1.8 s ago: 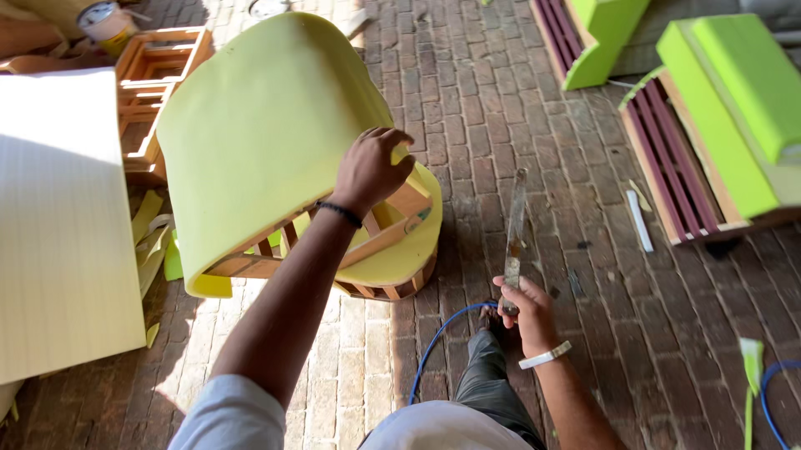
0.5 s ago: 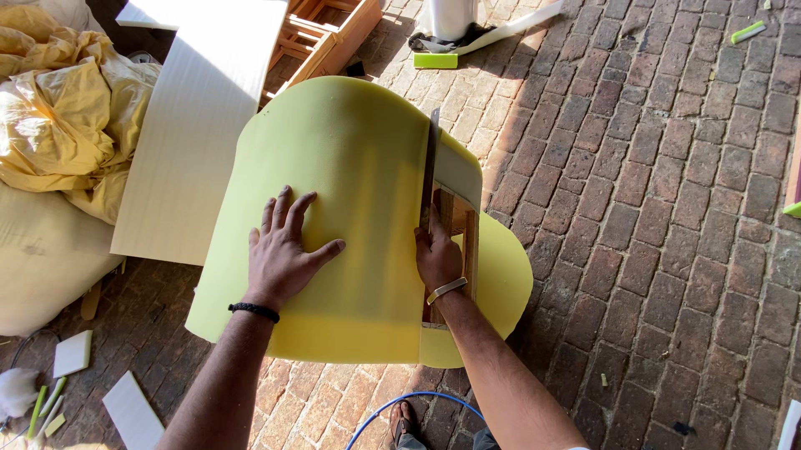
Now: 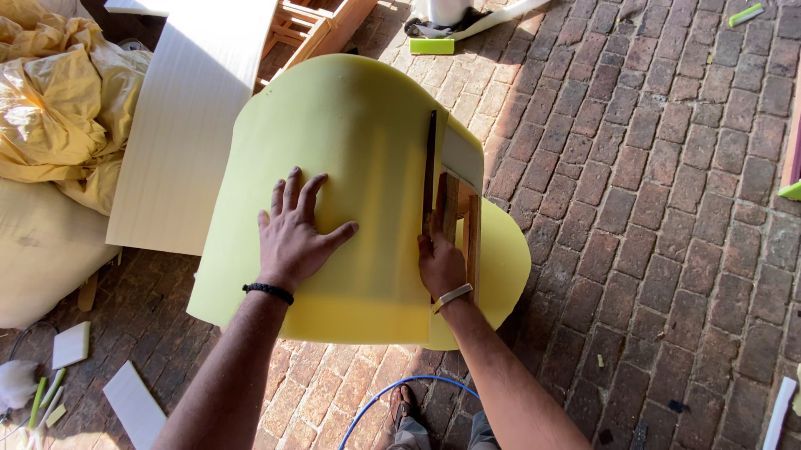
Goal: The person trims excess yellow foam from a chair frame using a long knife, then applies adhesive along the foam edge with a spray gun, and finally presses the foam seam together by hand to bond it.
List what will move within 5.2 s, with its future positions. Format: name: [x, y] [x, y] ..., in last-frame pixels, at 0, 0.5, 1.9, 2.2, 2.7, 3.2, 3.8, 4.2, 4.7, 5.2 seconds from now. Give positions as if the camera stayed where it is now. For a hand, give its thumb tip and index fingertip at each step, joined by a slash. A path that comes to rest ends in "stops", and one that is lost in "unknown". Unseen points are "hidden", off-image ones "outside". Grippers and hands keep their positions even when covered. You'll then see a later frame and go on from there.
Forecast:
long metal knife blade: [429, 175] [424, 302] [545, 149] [636, 111] [472, 113] [406, 51] [421, 65] [525, 76] [411, 62] [391, 68]
narrow yellow foam strip: hidden hidden [476, 187] [569, 178] [637, 221] stops
small yellow foam scrap: hidden hidden hidden hidden hidden hidden [425, 117] [471, 145] [531, 177] [531, 177]
left hand: [354, 229]/[320, 176] [358, 226]/[325, 175] [317, 222]/[282, 174] [327, 216]/[292, 171] [330, 217]/[296, 171] [339, 217]/[303, 171] [339, 216]/[305, 168] [341, 214]/[307, 167] [349, 214]/[315, 168] [351, 214]/[317, 169]
right hand: [421, 237]/[434, 215] [419, 387]/[432, 350] [547, 213]/[543, 214] [626, 184]/[617, 187] [482, 175]/[481, 174] [412, 112]/[415, 107] [434, 122]/[434, 126] [488, 138]/[498, 130] [423, 121]/[428, 125] [429, 124]/[428, 126]

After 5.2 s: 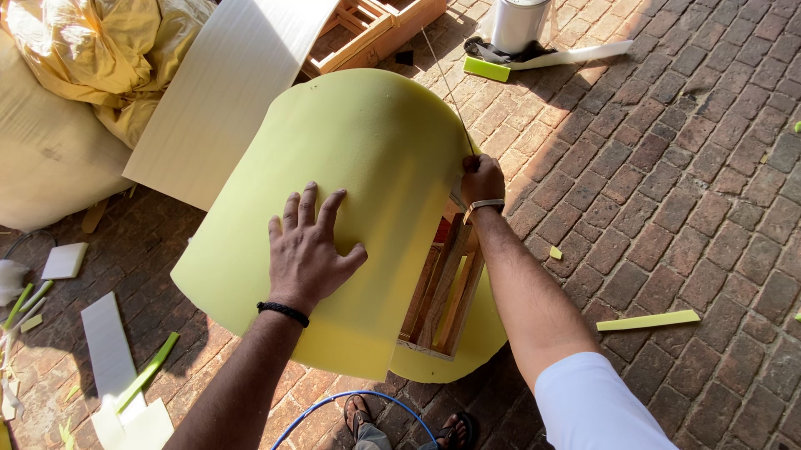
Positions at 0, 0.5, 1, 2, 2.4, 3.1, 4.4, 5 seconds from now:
long metal knife blade: [449, 94] [533, 151] [524, 225] [356, 334] [355, 341] [338, 342] [376, 348] [380, 306]
small yellow foam scrap: [468, 155] [497, 221] [569, 318] stops
left hand: [355, 247]/[337, 191] [352, 247]/[330, 190] [417, 246]/[408, 194] [324, 339]/[320, 324] [332, 340]/[329, 328] [338, 337]/[337, 330] [321, 342]/[318, 330] [376, 301]/[385, 307]
right hand: [468, 162]/[467, 163] [508, 210]/[514, 209] [533, 294]/[514, 291] [433, 361]/[415, 340] [416, 382]/[411, 350] [396, 384]/[396, 342] [461, 379]/[445, 349] [404, 287]/[409, 288]

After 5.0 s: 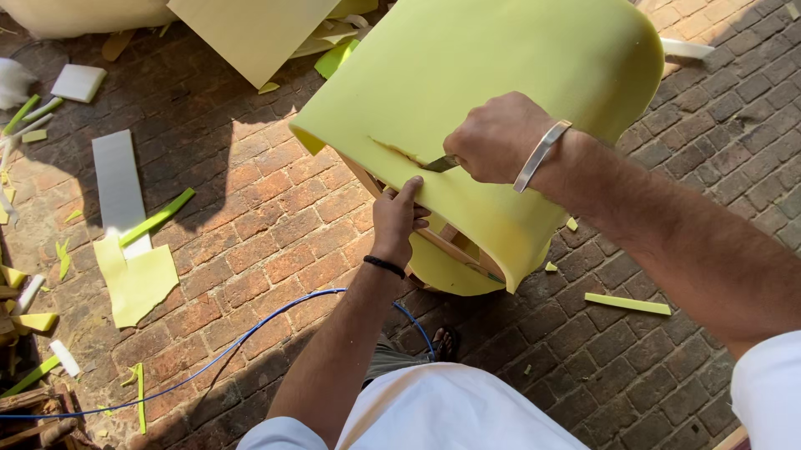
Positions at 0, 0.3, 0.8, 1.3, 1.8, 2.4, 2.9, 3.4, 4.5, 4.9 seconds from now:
long metal knife blade: [441, 164] [471, 157] [483, 207] [477, 255] [493, 265] [513, 274] [522, 287] [442, 166] [413, 157] [403, 151]
long curved yellow foam strip: [419, 181] [419, 181] [408, 193] [376, 200] [381, 206] [377, 203] [392, 174] [390, 164] [366, 149] [371, 145]
left hand: [418, 178]/[421, 190] [410, 178]/[412, 189] [452, 214]/[445, 221] [432, 241]/[425, 238] [416, 237]/[409, 240] [407, 239]/[392, 248] [402, 246]/[387, 245] [383, 180]/[381, 182] [380, 154]/[379, 156] [383, 156]/[379, 158]
right hand: [470, 149]/[472, 154] [515, 142]/[510, 148] [508, 200]/[515, 204] [502, 255]/[483, 243] [516, 269]/[505, 264] [538, 286]/[530, 270] [577, 304]/[577, 295] [477, 228]/[476, 223] [431, 200]/[434, 199] [427, 194]/[429, 192]

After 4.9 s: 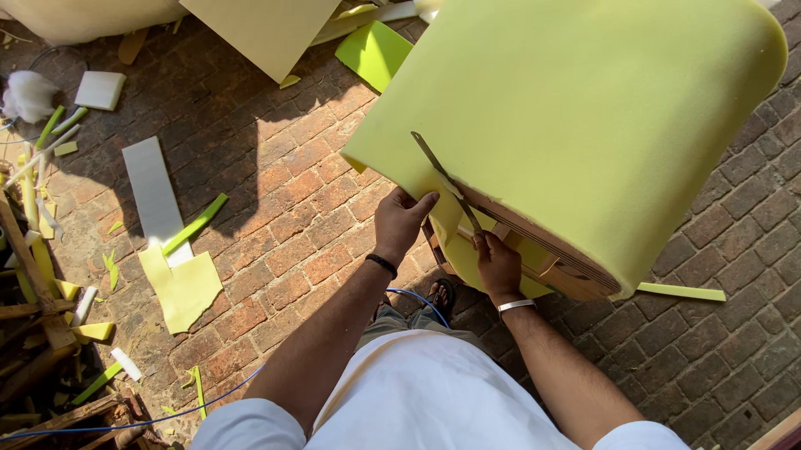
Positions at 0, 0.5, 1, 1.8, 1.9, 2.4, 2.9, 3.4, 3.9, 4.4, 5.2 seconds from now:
long metal knife blade: [448, 184] [432, 160] [561, 214] [394, 161] [395, 150] [370, 131] [364, 152] [351, 155] [347, 156] [344, 157] [386, 113]
long curved yellow foam strip: [419, 181] [420, 176] [417, 197] [406, 193] [405, 191] [401, 195] [403, 201] [395, 211] [394, 215] [384, 212] [383, 204]
left hand: [434, 196]/[427, 195] [435, 205]/[425, 202] [423, 194]/[427, 199] [431, 202]/[427, 206] [429, 204]/[425, 206] [426, 218]/[423, 216] [373, 177]/[384, 189] [386, 192]/[390, 205] [395, 203]/[395, 216] [375, 187]/[350, 165] [372, 193]/[377, 182]
right hand: [473, 230]/[474, 226] [470, 224]/[473, 217] [631, 211]/[631, 202] [396, 131]/[398, 131] [397, 118]/[397, 118] [372, 91]/[375, 91] [357, 122]/[361, 122] [343, 125]/[348, 123] [345, 122]/[350, 120] [341, 132]/[348, 132] [341, 132]/[348, 133]

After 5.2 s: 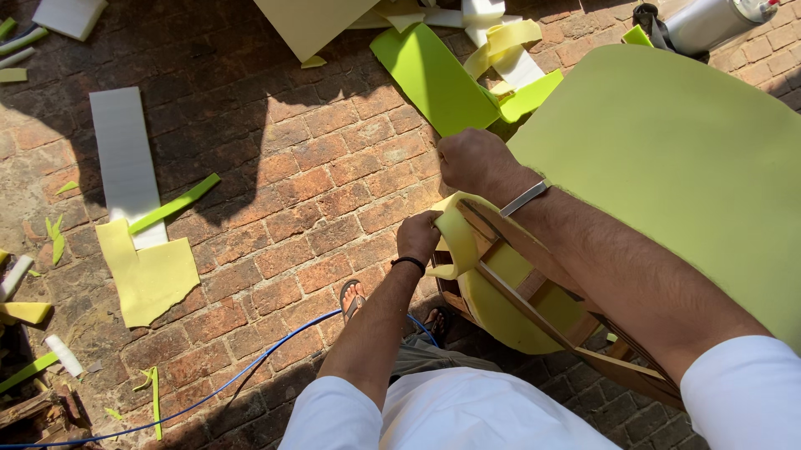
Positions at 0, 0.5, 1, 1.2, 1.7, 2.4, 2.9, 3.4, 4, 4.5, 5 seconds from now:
long metal knife blade: [522, 167] [570, 147] outside outside outside outside outside outside [769, 291] [230, 306] hidden
wooden chair frame covered in yellow foam: [651, 206] [651, 206] [651, 206] [651, 206] [651, 206] [676, 279] [636, 286] [537, 321] [440, 321] outside outside
long curved yellow foam strip: [459, 244] [421, 232] [495, 260] [495, 260] [495, 260] [495, 260] [495, 260] [495, 260] hidden hidden hidden
left hand: [436, 226]/[441, 216] [379, 216]/[365, 186] [608, 294]/[615, 246] [608, 312]/[619, 265] [667, 384]/[677, 316] [678, 420]/[709, 361] [628, 249]/[636, 194] [457, 154]/[464, 163] [124, 219]/[181, 205] outside outside
right hand: [449, 169]/[453, 171] [632, 192]/[629, 176] [777, 367]/[769, 361] [763, 398]/[753, 389] [750, 418]/[736, 405] [741, 435]/[734, 426] [711, 449]/outside [756, 431]/[752, 431] [640, 341]/[628, 333] [100, 290]/[91, 294] outside

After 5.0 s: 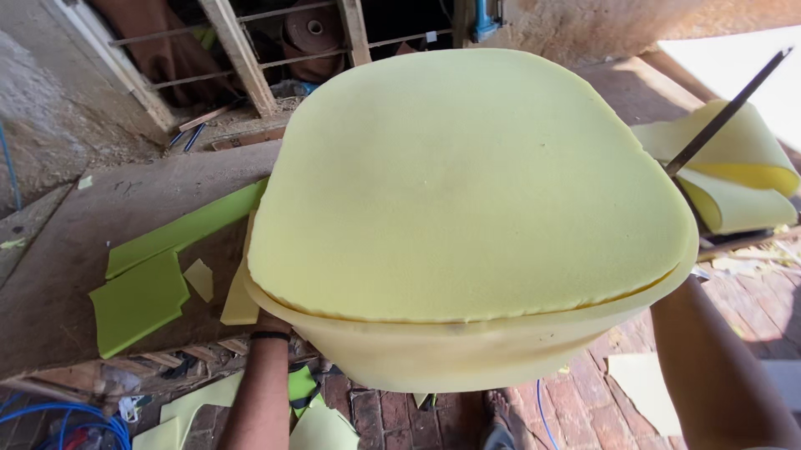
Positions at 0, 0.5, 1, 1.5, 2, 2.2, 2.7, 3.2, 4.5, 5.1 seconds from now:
long metal knife blade: [726, 115] [638, 105] [513, 81] [496, 196] [461, 252] stops
wooden chair frame covered in yellow foam: [469, 219] [376, 206] [353, 193] [358, 234] stops
metal adhesive spray gun with blue hose: hidden [587, 137] [587, 137] [587, 137] [587, 137] [587, 137] [595, 137] [761, 111] outside outside
left hand: [265, 260]/[284, 242] [197, 276]/[220, 253] [403, 278]/[317, 282] [594, 185]/[533, 151] [544, 180]/[505, 169] [527, 182]/[500, 177] [538, 174]/[504, 175] [555, 179]/[515, 169] [670, 297]/[624, 280] [502, 276]/[453, 243]
right hand: [603, 175]/[583, 172] [562, 160]/[540, 160] [528, 159]/[521, 153] [524, 231]/[518, 232] [544, 182]/[550, 173] [538, 170]/[560, 148] [549, 172]/[563, 137] [616, 171]/[612, 126] [647, 214]/[623, 210] [631, 208]/[618, 202]

